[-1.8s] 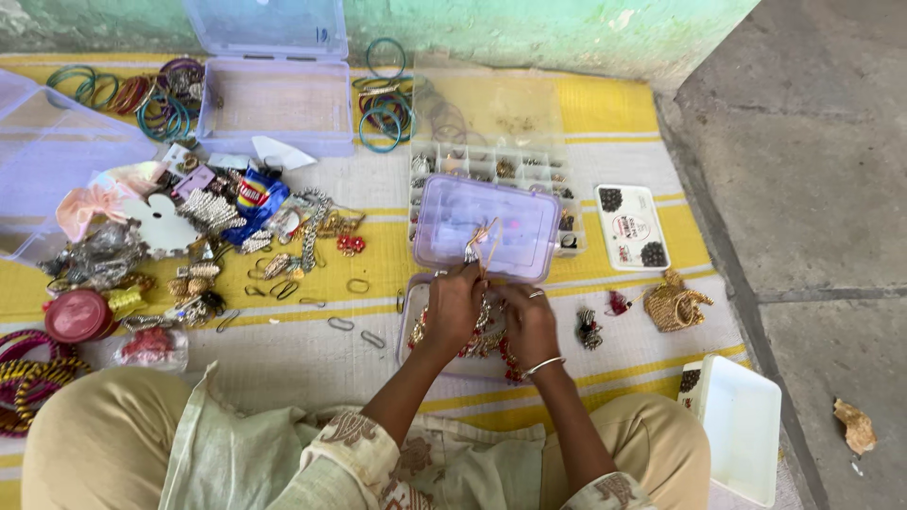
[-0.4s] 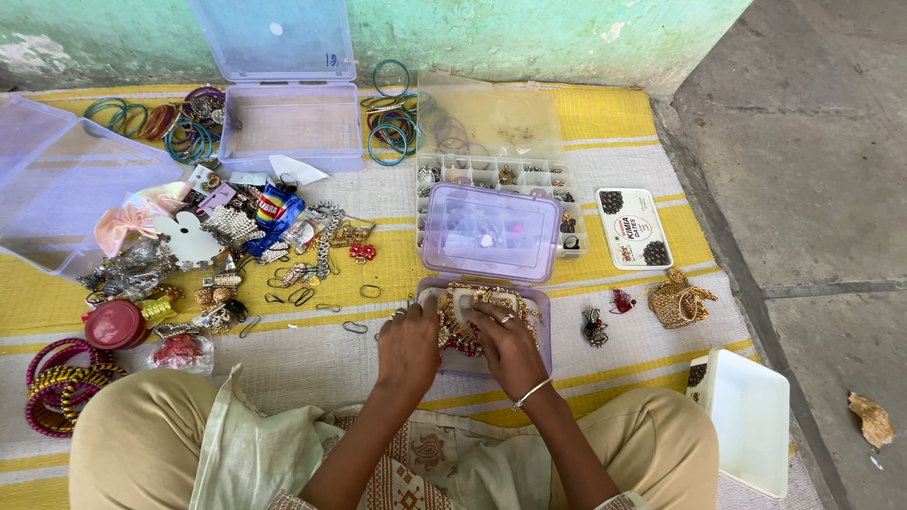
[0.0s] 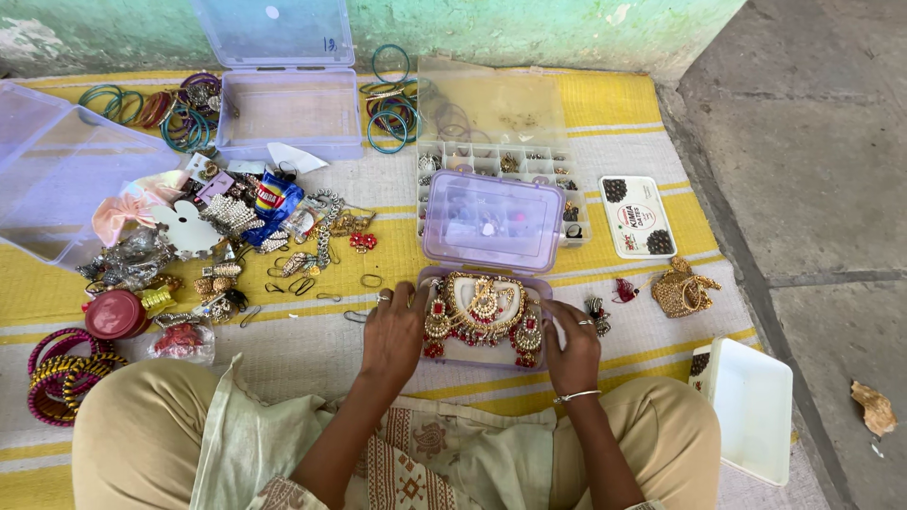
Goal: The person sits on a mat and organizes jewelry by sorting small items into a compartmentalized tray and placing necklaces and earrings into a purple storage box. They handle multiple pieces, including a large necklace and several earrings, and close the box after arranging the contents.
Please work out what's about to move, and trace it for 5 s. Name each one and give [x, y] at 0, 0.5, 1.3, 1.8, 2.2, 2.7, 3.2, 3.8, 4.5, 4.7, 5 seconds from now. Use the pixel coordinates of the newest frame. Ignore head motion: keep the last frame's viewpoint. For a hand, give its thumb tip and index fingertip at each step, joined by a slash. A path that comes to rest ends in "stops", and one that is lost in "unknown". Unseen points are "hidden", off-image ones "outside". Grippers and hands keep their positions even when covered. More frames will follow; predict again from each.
small purple lidded storage box: [488, 275] [488, 275] [488, 275] [491, 274] [488, 271] [484, 317] [481, 319] [485, 317] stops
left hand: [411, 320]/[421, 286] [429, 315]/[422, 276] [433, 297]/[439, 288] [441, 259]/[427, 230] [422, 223]/[421, 218] [421, 315]/[409, 292] [414, 330]/[409, 318] [418, 330]/[413, 310] stops
right hand: [548, 324]/[545, 300] [550, 326]/[555, 305] [547, 326]/[553, 312] [561, 253]/[574, 242] [590, 220]/[573, 222] [546, 340]/[558, 319] [548, 355]/[549, 349] [526, 370]/[532, 354] [522, 375]/[528, 361] [475, 375]/[480, 354] [460, 361]/[467, 361]

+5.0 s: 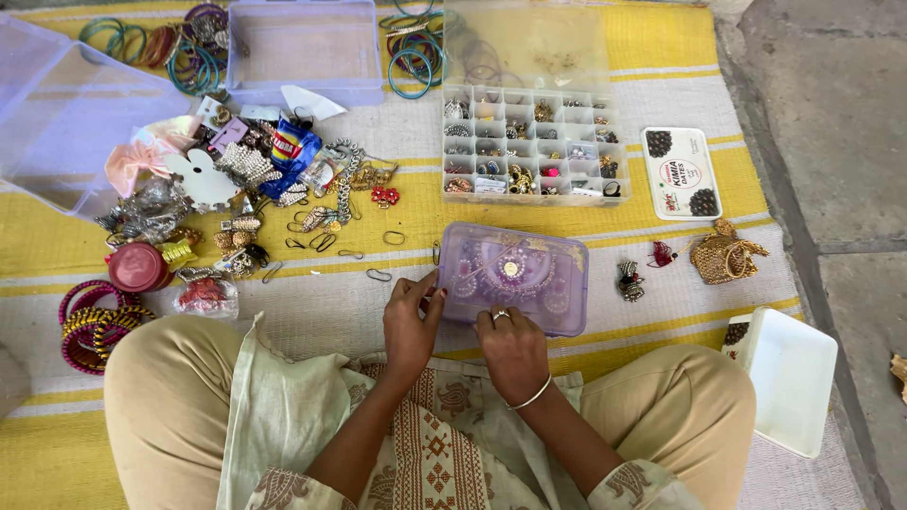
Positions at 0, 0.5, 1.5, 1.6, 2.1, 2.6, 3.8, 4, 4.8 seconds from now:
small purple lidded storage box: [512, 279] [508, 282] [502, 280] [502, 283] [515, 281] [670, 158] [679, 125] stops
large translucent lavender hinged box: [77, 116] [77, 116] [77, 116] [77, 116] [77, 116] [77, 116] [77, 116] [77, 116] [5, 105]
left hand: [441, 293]/[434, 271] [436, 297]/[430, 274] [432, 290]/[427, 265] [431, 287]/[427, 261] [417, 276]/[422, 258] [437, 265]/[424, 238] [428, 254]/[419, 242] [320, 216]/[295, 188] [54, 204]/[71, 223]
right hand: [480, 327]/[488, 327] [477, 334]/[477, 334] [559, 316]/[570, 317] [562, 318]/[570, 319] [581, 325]/[579, 311] [703, 206]/[689, 209] [513, 299]/[504, 299] [448, 337]/[458, 349] [440, 308]/[461, 344]

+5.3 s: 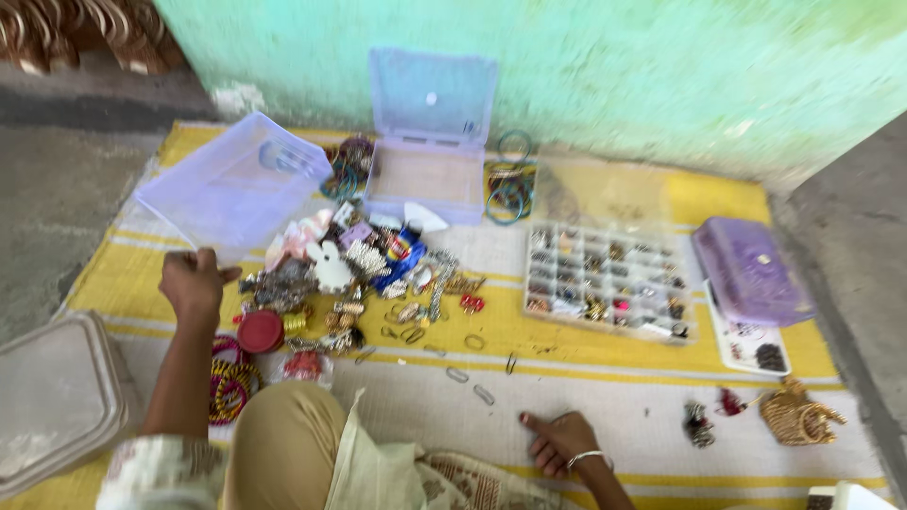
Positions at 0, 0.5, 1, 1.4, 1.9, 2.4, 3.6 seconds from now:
large translucent lavender hinged box: [234, 187] [481, 241] [600, 417] [606, 405] [609, 391] stops
left hand: [208, 249]/[206, 260] [400, 329]/[396, 329] [494, 461]/[479, 434] [504, 478]/[507, 432] [506, 453]/[502, 409] [501, 429]/[493, 394] [414, 314]/[396, 297]
right hand: [523, 415]/[540, 454] [620, 399]/[582, 401] [657, 433]/[653, 409] [668, 416]/[667, 405] [582, 463]/[598, 435] [556, 481]/[563, 460] [602, 463]/[608, 448]

